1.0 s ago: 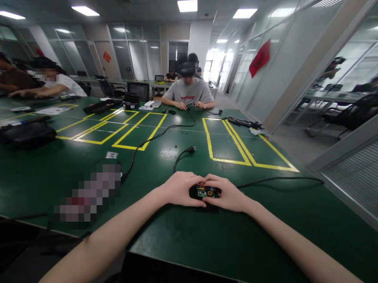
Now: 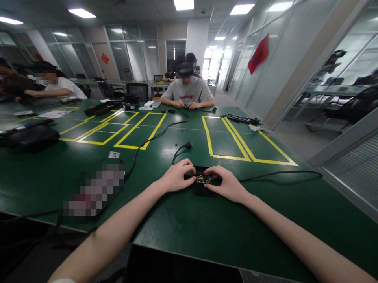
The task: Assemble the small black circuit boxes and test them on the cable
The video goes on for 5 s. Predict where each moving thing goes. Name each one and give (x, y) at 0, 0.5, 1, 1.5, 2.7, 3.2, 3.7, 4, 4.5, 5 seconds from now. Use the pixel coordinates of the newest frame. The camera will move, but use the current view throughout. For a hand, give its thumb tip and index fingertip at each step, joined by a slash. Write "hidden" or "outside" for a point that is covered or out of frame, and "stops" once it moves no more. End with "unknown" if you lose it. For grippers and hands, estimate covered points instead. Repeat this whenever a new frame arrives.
black plastic case base: (204, 191) (204, 191) (204, 191) (204, 191) (204, 191) (204, 191) (205, 183) (207, 181) (207, 183) (209, 184)
black plastic case lid: (200, 170) (200, 170) (200, 170) (200, 170) (201, 172) (201, 170) (200, 175) (204, 177) (205, 179) (207, 181)
left hand: (194, 178)/(195, 177) (192, 171)/(190, 173) (192, 180)/(193, 181) (192, 179)/(190, 183) (196, 187)/(199, 162) (195, 187)/(199, 160) (197, 184)/(198, 172) (198, 180)/(199, 174) (201, 186)/(200, 179) (204, 187)/(204, 178)
right hand: (206, 185)/(204, 175) (213, 173)/(214, 175) (211, 180)/(214, 185) (212, 183)/(212, 185) (209, 173)/(208, 169) (209, 171)/(209, 167) (210, 178)/(210, 176) (208, 185)/(203, 176) (206, 186)/(206, 182) (207, 188)/(205, 182)

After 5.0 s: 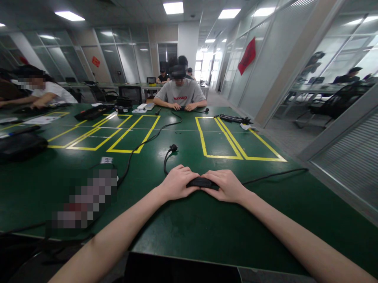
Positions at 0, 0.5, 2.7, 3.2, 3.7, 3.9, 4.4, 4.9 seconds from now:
circuit board with black power cable: hidden hidden hidden (264, 154) (263, 155) (262, 154) (263, 153) (277, 155)
black plastic case base: (201, 186) (201, 183) hidden (261, 156) (258, 157) (255, 154) stops
black plastic case lid: (201, 182) (201, 179) hidden (266, 151) (269, 154) (268, 154) (265, 156) (263, 158)

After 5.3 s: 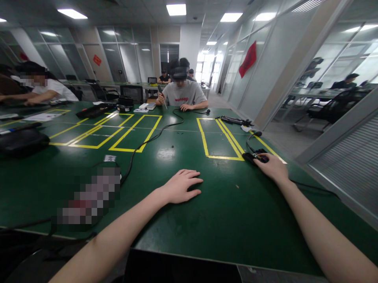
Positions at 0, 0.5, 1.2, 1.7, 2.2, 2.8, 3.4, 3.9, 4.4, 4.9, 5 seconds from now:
circuit board with black power cable: (258, 156) (251, 158) (198, 193) (197, 185) (197, 180) (197, 182) (196, 181) (192, 182) stops
black plastic case base: (248, 158) (240, 159) (196, 192) (196, 192) (196, 192) (196, 192) (196, 192) (196, 192) (196, 192) (196, 190) (196, 188)
black plastic case lid: (262, 159) (255, 159) (197, 185) (196, 171) stops
left hand: (200, 193)/(204, 183) (200, 193)/(204, 183) (204, 204)/(199, 186) (198, 196)/(198, 175) (198, 192)/(196, 175) (185, 182)/(189, 177) (188, 181)/(190, 175) (181, 183)/(186, 180) (181, 182)/(184, 182) stops
right hand: (253, 159)/(257, 156) (244, 159)/(247, 158) (200, 200)/(193, 192) (204, 185)/(203, 180) (202, 182)/(206, 182) (204, 188)/(205, 185) (204, 188)/(200, 183) (202, 192)/(197, 185) (200, 188)/(194, 175) (201, 188)/(193, 176) (201, 195)/(194, 175)

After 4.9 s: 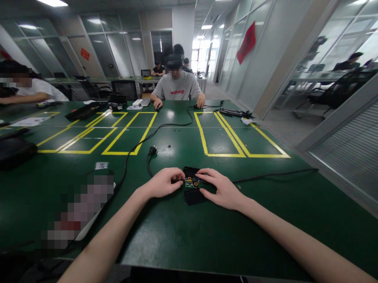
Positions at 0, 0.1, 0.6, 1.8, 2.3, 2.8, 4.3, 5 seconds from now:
circuit board with black power cable: (192, 182) (192, 182) (197, 194) (194, 186) (195, 188) (195, 188) (195, 188) hidden
black plastic case base: (195, 197) (194, 197) (194, 191) (194, 191) (194, 191) (194, 191) (194, 191) (198, 190)
black plastic case lid: (191, 171) (191, 171) (191, 171) (191, 171) (191, 171) (195, 174) (195, 182) (198, 185)
left hand: (182, 183)/(184, 183) (182, 182)/(184, 183) (185, 195)/(186, 193) (181, 186)/(181, 190) (182, 177)/(183, 176) (184, 176)/(184, 173) (187, 178)/(185, 177) (189, 197)/(189, 183)
right hand: (201, 190)/(193, 177) (202, 196)/(193, 176) (206, 195)/(198, 191) (208, 185)/(205, 189) (205, 176)/(202, 175) (202, 174)/(200, 168) (203, 181)/(201, 181) (204, 195)/(198, 184)

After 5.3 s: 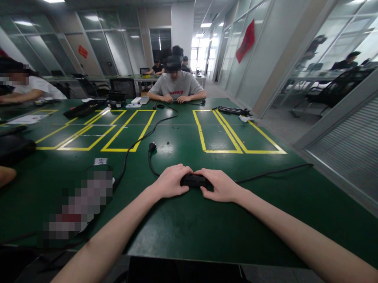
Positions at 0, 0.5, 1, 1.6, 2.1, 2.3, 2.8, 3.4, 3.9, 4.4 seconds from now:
black plastic case base: (196, 185) (196, 185) (196, 186) (198, 185) (199, 184) (199, 182) (211, 172) (243, 148) (252, 148) (249, 149)
black plastic case lid: (196, 180) (196, 180) (196, 181) (198, 181) (199, 180) (199, 178) (211, 167) (242, 144) (251, 145) (262, 147)
left hand: (185, 186)/(191, 178) (193, 187)/(192, 181) (196, 188)/(196, 179) (196, 188)/(196, 180) (197, 187)/(195, 178) (196, 183)/(195, 176) (201, 185)/(208, 175) (199, 191)/(203, 182) stops
right hand: (201, 188)/(193, 178) (198, 188)/(195, 183) (198, 188)/(196, 183) (196, 187)/(200, 184) (196, 188)/(202, 183) (198, 187)/(198, 177) (215, 166)/(217, 168) (240, 148)/(246, 148) (250, 146)/(256, 147) (255, 145)/(262, 142)

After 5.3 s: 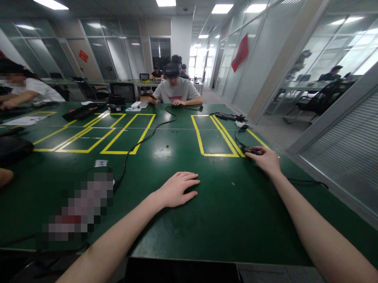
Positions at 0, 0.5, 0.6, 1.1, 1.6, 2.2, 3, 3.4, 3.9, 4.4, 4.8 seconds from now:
circuit board with black power cable: (254, 150) (257, 147) (256, 148) (240, 154) (195, 190) (197, 185) (197, 186) (196, 186) (195, 185) (190, 181) (189, 180)
black plastic case base: (247, 153) (245, 153) (245, 153) (232, 155) (199, 212) (199, 212) (184, 200) (185, 199) (190, 196) (190, 193) (190, 193)
black plastic case lid: hidden hidden hidden hidden hidden (196, 178) (194, 177) (191, 174) stops
right hand: (246, 151)/(250, 149) (250, 151)/(253, 144) (250, 152)/(253, 145) (234, 156)/(237, 154) (198, 198)/(192, 192) (199, 190)/(195, 184) (202, 193)/(195, 185) (201, 192)/(195, 185) (204, 188)/(196, 181) (196, 180)/(194, 179) (196, 186)/(193, 177)

